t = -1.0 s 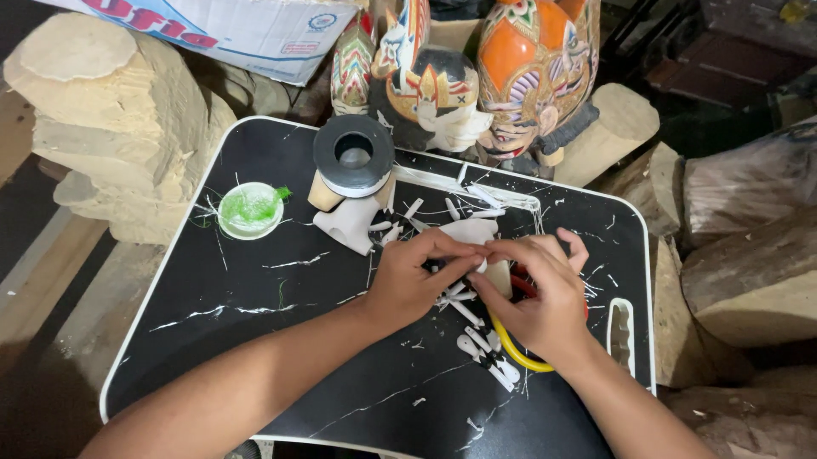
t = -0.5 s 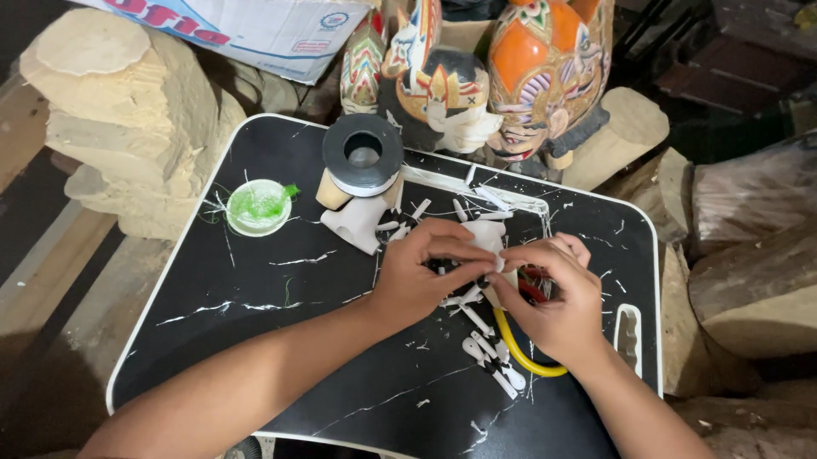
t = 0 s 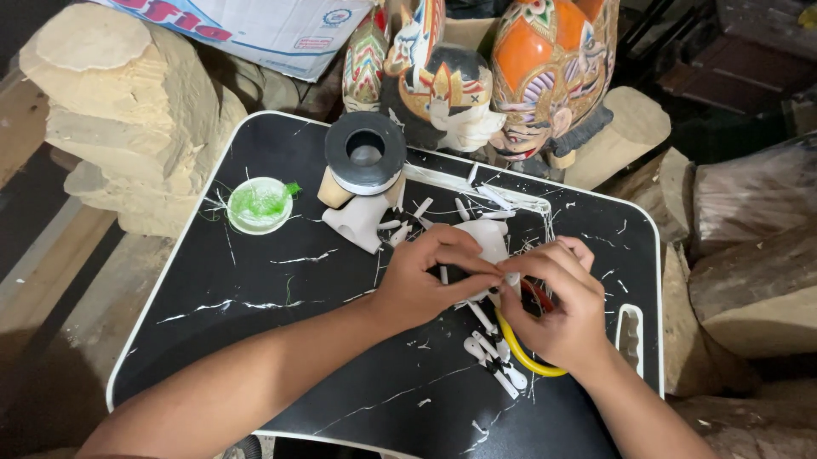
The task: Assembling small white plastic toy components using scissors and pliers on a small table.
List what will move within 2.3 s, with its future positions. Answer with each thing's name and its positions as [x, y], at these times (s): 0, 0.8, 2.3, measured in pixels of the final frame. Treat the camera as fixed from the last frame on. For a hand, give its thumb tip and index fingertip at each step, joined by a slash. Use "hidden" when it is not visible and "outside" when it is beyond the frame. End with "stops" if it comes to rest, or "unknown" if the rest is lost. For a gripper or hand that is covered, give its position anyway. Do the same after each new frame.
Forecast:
left hand: [496, 281]/[480, 253] [500, 281]/[497, 249] [494, 270]/[506, 260]
right hand: [501, 281]/[500, 266] [505, 273]/[506, 270] [493, 282]/[515, 238]

